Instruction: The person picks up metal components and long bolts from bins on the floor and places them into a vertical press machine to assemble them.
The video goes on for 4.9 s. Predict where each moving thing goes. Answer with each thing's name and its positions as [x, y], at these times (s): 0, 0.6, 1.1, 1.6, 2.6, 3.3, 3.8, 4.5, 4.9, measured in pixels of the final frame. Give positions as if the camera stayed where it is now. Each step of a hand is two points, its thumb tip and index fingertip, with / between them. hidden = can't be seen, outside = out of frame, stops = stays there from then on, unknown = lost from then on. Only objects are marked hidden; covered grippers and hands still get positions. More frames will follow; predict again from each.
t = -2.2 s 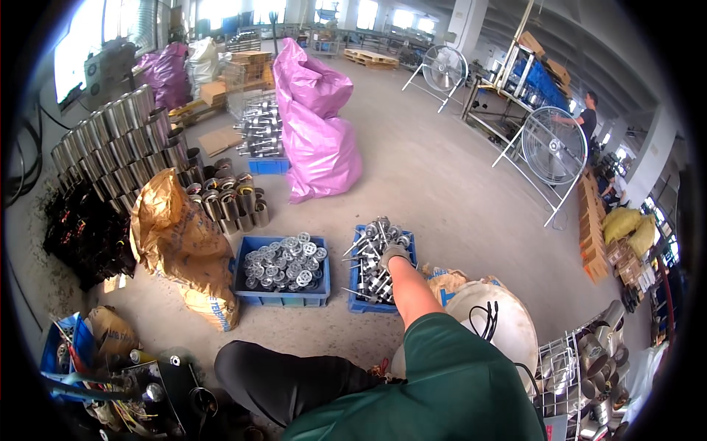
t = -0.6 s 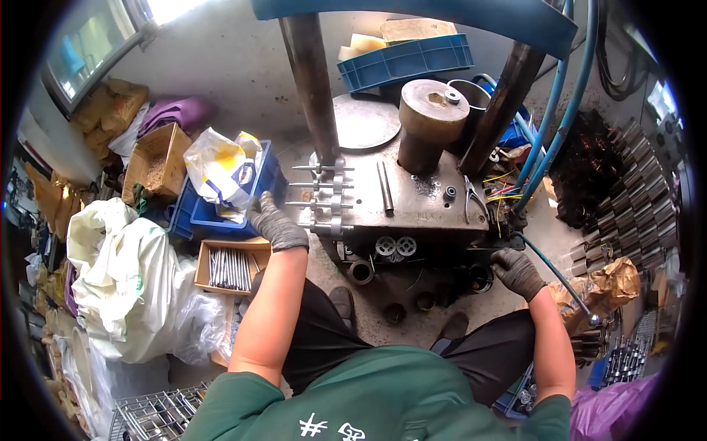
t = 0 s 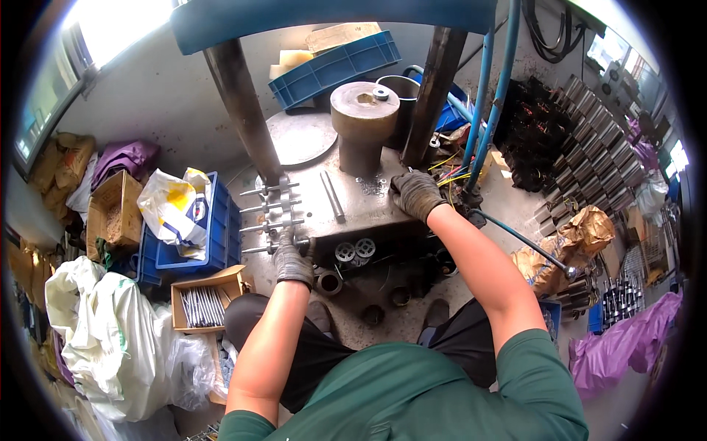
metal rotor with long shaft: [278, 247] [379, 244] hidden hidden hidden hidden hidden hidden hidden
left hand: [288, 225]/[289, 229] [350, 234]/[358, 229] [409, 279]/[412, 272] [431, 281]/[432, 278] [424, 272]/[426, 274] [395, 257]/[397, 253] [410, 253]/[416, 255] [402, 253]/[410, 252] [395, 264]/[405, 260]
right hand: [393, 192]/[399, 188] [412, 193]/[413, 185] [427, 240]/[427, 234] [398, 242]/[400, 239] [409, 249]/[413, 248] [409, 247]/[408, 243] [398, 253]/[402, 252] [397, 253]/[403, 256] [397, 260]/[402, 259]

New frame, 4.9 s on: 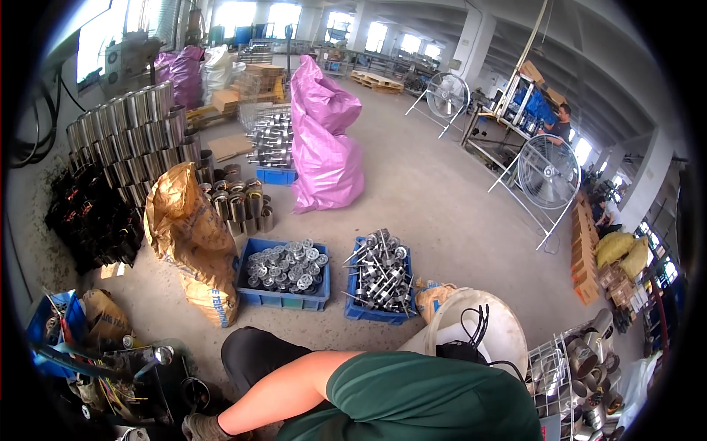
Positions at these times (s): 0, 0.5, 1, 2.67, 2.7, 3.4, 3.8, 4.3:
blue press lever with ball knob: [149, 366] [149, 366] [149, 366] [142, 380] [142, 382] [143, 387] [157, 389] [152, 392]
right hand: outside [207, 432]/[198, 429] unknown

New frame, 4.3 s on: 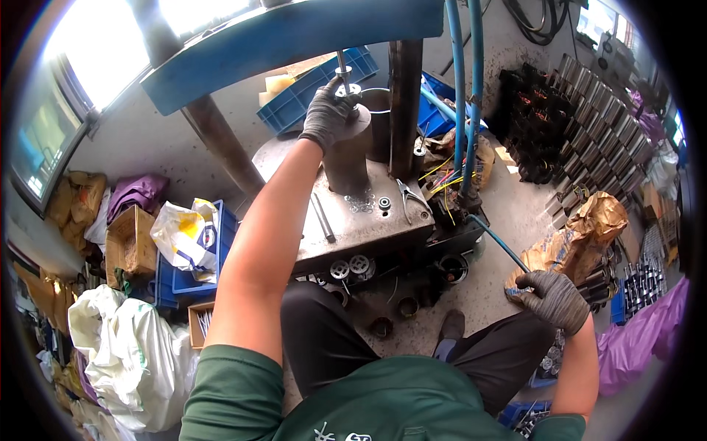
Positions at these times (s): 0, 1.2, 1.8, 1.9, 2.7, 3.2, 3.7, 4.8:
blue press lever with ball knob: [505, 247] [511, 252] [523, 208] [524, 201] [508, 253] [508, 252] [507, 249] hidden
metal rotor with long shaft: [347, 89] [354, 89] [350, 90] [353, 90] [350, 90] [350, 90] [349, 92] [328, 84]
left hand: [361, 98]/[354, 81] [358, 87]/[373, 89] [361, 96]/[351, 77] [364, 95]/[354, 76] [367, 96]/[359, 80] [366, 95]/[357, 79] [362, 95]/[356, 81] [332, 92]/[331, 77]
right hand: [525, 295]/[521, 283] [526, 307]/[521, 296] [560, 157]/[560, 143] [555, 141]/[555, 127] [524, 309]/[518, 298] [526, 305]/[519, 296] [529, 299]/[521, 289] [538, 107]/[541, 112]

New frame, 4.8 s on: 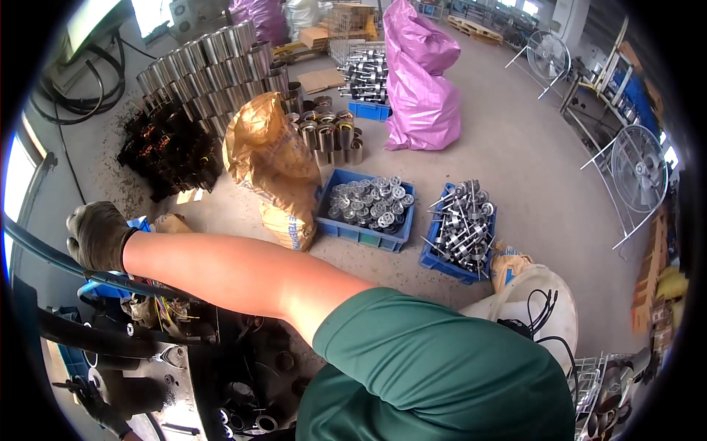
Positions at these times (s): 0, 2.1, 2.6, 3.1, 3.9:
small ring bearing: [164, 390] [164, 390] [164, 390] [165, 380] [93, 386]
left hand: [83, 388]/[71, 380] [236, 391]/[222, 383] outside outside outside
right hand: [75, 244]/[83, 233] [438, 125]/[435, 121] [221, 371]/[209, 373] [170, 380]/[166, 371] [91, 387]/[85, 377]

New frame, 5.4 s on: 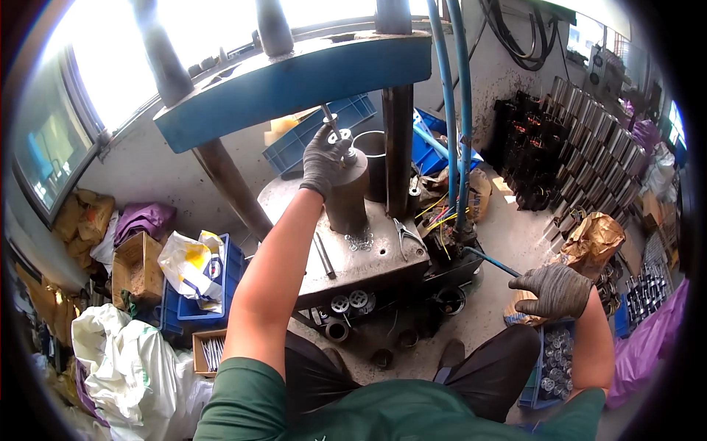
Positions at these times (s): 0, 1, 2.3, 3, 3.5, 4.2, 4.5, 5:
blue press lever with ball knob: [499, 265] [496, 281] [493, 282] [501, 262] [495, 256] [494, 279] stops
left hand: [350, 139]/[337, 121] [365, 141]/[374, 142] [344, 142]/[346, 129] [352, 138]/[349, 136] stops
right hand: [525, 312]/[520, 298] [507, 333]/[509, 315] [509, 333]/[505, 321] [537, 259]/[538, 241] [529, 248]/[525, 224] [513, 330]/[509, 318] [514, 330]/[509, 319] [516, 317]/[514, 305]

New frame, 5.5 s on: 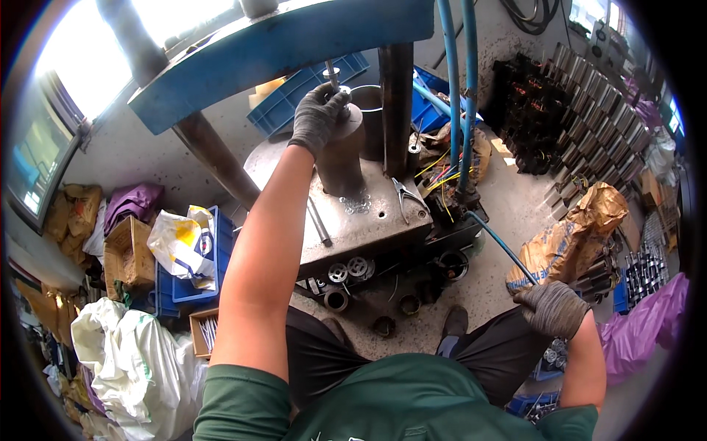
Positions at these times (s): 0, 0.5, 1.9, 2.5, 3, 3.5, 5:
blue press lever with ball knob: [504, 247] [503, 240] [521, 236] stops
metal rotor with long shaft: [336, 90] [334, 91] [459, 270] [599, 343] outside outside hidden
left hand: [346, 96]/[342, 89] [346, 93]/[342, 89] [459, 292]/[459, 258] [396, 292]/[400, 285] [372, 297]/[374, 291] [360, 295]/[362, 293] [253, 377]/[253, 375]
right hand: [526, 307]/[520, 297] [531, 288]/[526, 274] [486, 279]/[471, 277] [607, 342]/[605, 342] outside outside [468, 284]/[463, 276]

